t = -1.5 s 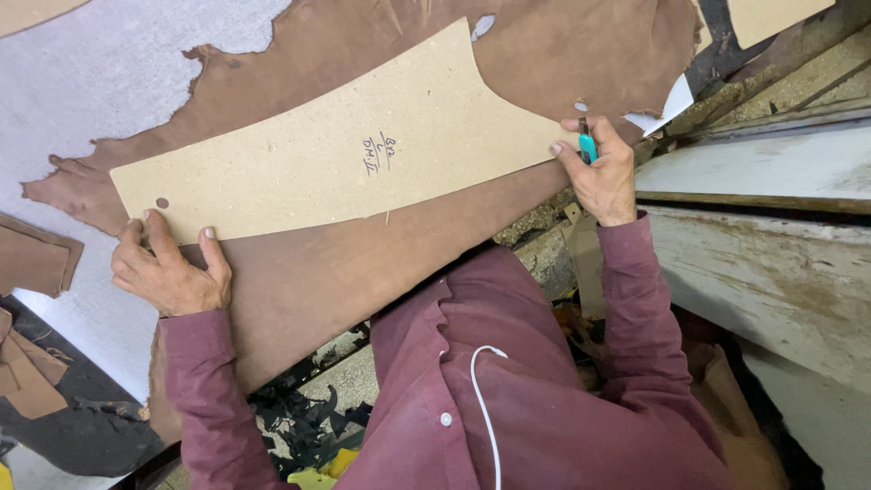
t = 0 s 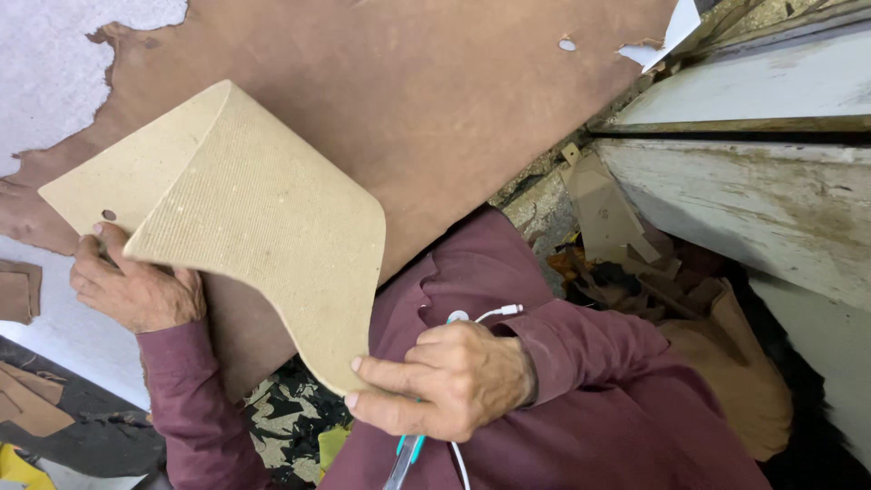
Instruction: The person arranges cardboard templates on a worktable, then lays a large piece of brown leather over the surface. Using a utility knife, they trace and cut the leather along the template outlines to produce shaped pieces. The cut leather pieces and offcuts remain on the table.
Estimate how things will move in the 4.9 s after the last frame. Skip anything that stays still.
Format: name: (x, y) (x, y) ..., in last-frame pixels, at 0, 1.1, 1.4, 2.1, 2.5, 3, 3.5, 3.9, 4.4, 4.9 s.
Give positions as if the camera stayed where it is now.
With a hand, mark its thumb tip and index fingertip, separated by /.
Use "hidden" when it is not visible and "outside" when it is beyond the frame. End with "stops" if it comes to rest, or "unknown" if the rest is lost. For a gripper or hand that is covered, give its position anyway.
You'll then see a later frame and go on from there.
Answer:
tapered cardboard template: (252, 197) (310, 121) (281, 115) stops
teal utility knife: (407, 453) (563, 56) (573, 70) (143, 251) (172, 247) (344, 191) (447, 144) (602, 53) (571, 47) outside
left hand: (179, 250)/(108, 237) (192, 241)/(117, 230) (81, 272)/(17, 262) (155, 209)/(145, 114) (161, 221)/(147, 134) (237, 172)/(241, 108) (358, 112)/(423, 65) (342, 125)/(409, 82) (413, 103)/(374, 1) (443, 94)/outside
right hand: (383, 406)/(354, 383) (531, 72)/(556, 34) (570, 83)/(571, 63) (193, 247)/(140, 244) (231, 253)/(188, 234) (384, 198)/(349, 184) (473, 167)/(441, 142) (617, 67)/(585, 51) (555, 49)/(556, 15) outside

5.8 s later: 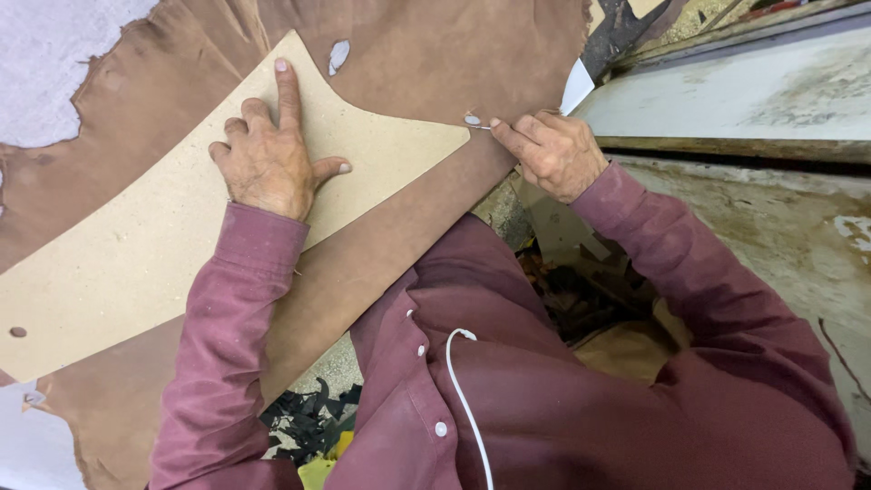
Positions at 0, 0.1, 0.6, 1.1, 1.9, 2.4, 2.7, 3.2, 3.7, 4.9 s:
teal utility knife: (490, 128) (492, 128) (476, 152) (555, 163) outside (110, 221) (252, 111) outside (378, 164) (93, 398)
left hand: (348, 171)/(277, 61) (348, 170)/(277, 61) (345, 168)/(277, 57) (357, 154)/(286, 61) (202, 238)/(51, 254) (217, 274)/(55, 291) (200, 301)/(37, 313) (181, 300)/(31, 315) (151, 287)/(58, 272) (144, 234)/(142, 208)
right hand: (525, 147)/(495, 122) (528, 151)/(498, 122) (479, 177)/(480, 154) (548, 138)/(555, 116) (8, 254)/outside (96, 243)/(52, 234) (230, 132)/(196, 130) outside (380, 172)/(374, 153) (116, 407)/(91, 387)

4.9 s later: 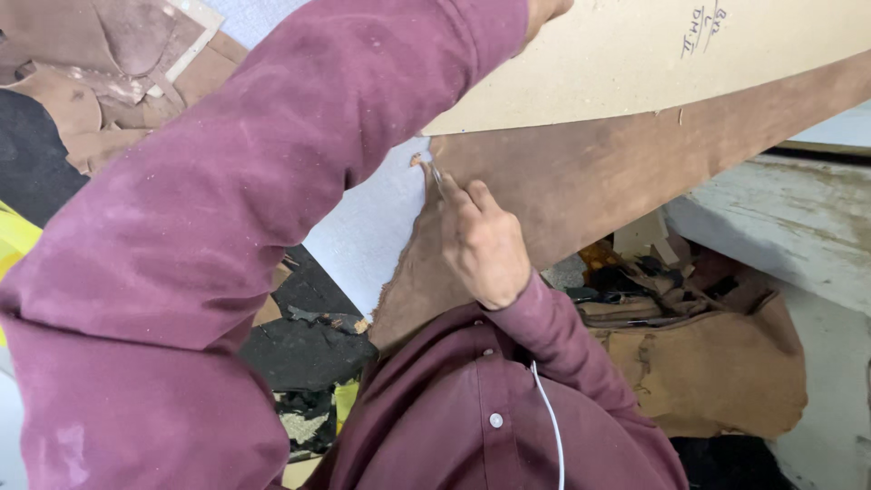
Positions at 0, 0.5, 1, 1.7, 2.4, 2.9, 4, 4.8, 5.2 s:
teal utility knife: (438, 184) (570, 201) (561, 200) (602, 186) (642, 200) outside (773, 93) (445, 135) (636, 127)
large brown leather hide: (612, 170) (621, 150) (624, 147) (565, 168) (585, 174) (569, 159) (659, 157) stops
left hand: (509, 37)/(515, 9) (367, 7)/outside unknown
right hand: (452, 202)/(449, 169) (568, 212)/(577, 186) (561, 216)/(558, 185) (575, 188)/(583, 164) (633, 199)/(647, 173) (856, 67)/outside (763, 90)/(769, 76) (484, 151)/(466, 123) (616, 134)/(601, 112)

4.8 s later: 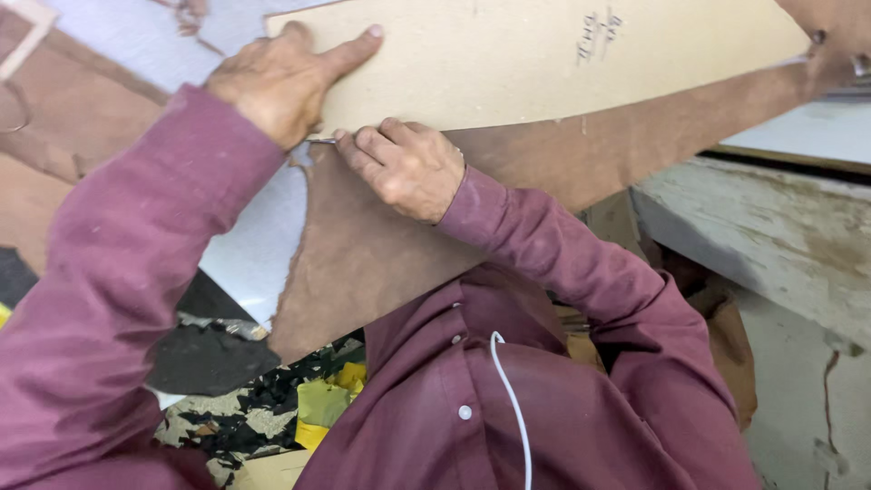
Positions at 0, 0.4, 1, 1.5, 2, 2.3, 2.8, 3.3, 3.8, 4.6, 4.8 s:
tapered cardboard template: (558, 52) (558, 52) (558, 52) (558, 52) (547, 24) (558, 14) outside outside outside stops
teal utility knife: (333, 140) (539, 137) (701, 103) outside (757, 69) (851, 17) outside outside (730, 66) outside (770, 45)
large brown leather hide: (524, 163) (524, 163) (524, 163) (524, 163) (524, 163) (524, 163) (524, 163) (524, 163) (546, 181) (561, 166) (540, 170)
tapered brown leather panel: hidden hidden hidden hidden hidden hidden outside (419, 51) (472, 16) stops
left hand: (310, 92)/(371, 39) (287, 118)/(358, 50) (289, 101)/(292, 88) (320, 72)/(271, 58) (281, 87)/(199, 43) (266, 66)/(216, 30) outside/(153, 17) (173, 76)/(117, 83) (614, 69)/outside (586, 83)/outside (439, 87)/(366, 4)
right hand: (379, 157)/(354, 128) (522, 143)/(501, 120) (671, 121)/(661, 94) outside (706, 72)/(773, 11) (782, 39)/(805, 27) outside outside (696, 48)/(705, 12) outside (759, 4)/outside

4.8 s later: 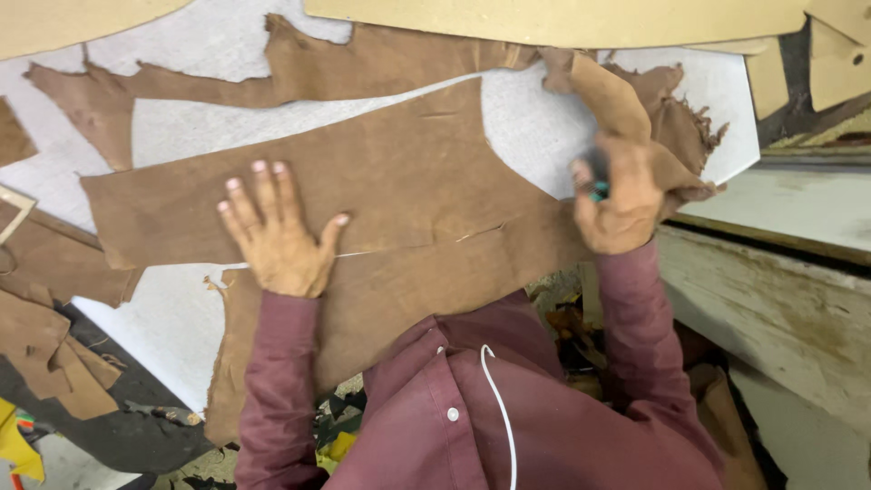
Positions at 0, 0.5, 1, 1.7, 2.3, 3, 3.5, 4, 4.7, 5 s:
tapered cardboard template: (565, 16) (565, 16) (565, 16) (565, 16) outside outside stops
teal utility knife: (597, 184) (546, 145) outside (668, 147) outside (647, 74) (669, 63) (692, 52) (710, 169) (705, 140)
large brown leather hide: (422, 286) (403, 281) (403, 281) (411, 285) (407, 274) (409, 276) (415, 245) (411, 218) (355, 244) (355, 236)
tapered brown leather panel: (327, 191) (318, 178) outside outside stops
left hand: (348, 215)/(280, 165) (208, 214)/(138, 166) (64, 72)/(22, 44) (221, 285)/(194, 276) (314, 286)/(241, 280) (260, 307)/(190, 309) (153, 306)/(149, 317) (172, 318)/(127, 322) (101, 407)/(87, 415) (103, 385)/(75, 402)
right hand: (583, 153)/(605, 125) (512, 133)/(523, 124) outside (654, 128)/(686, 98) outside (611, 84)/(651, 21) unknown

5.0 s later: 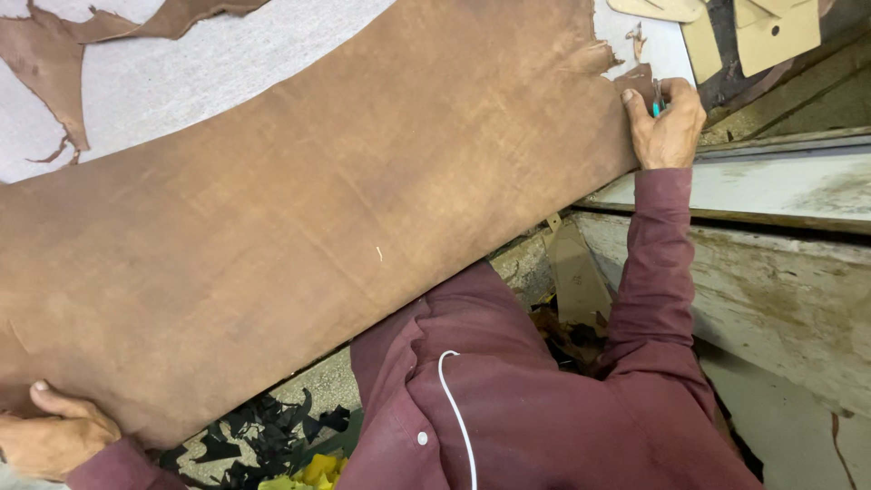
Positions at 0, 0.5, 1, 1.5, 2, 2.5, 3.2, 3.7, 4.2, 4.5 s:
teal utility knife: (656, 105) (674, 118) (623, 140) (598, 144) (592, 155) (602, 149) outside outside (682, 18) (620, 188)
large brown leather hide: (327, 218) (349, 181) (327, 194) stops
wide cardboard template: hidden hidden hidden hidden hidden outside outside outside outside (472, 99)
left hand: (40, 383)/(5, 405) (488, 143)/(400, 105) (495, 139)/(442, 77) (209, 248)/(94, 267) (402, 295)/(368, 269) (391, 154)/(313, 120) (425, 121)/(348, 83) (431, 107)/(352, 67) (523, 203)/(488, 160) (413, 295)/(403, 287)
right hand: (630, 94)/(657, 88) (649, 105)/(664, 115) (597, 136)/(614, 98) (565, 149)/(590, 103) (563, 152)/(588, 104) (575, 143)/(586, 100) unknown

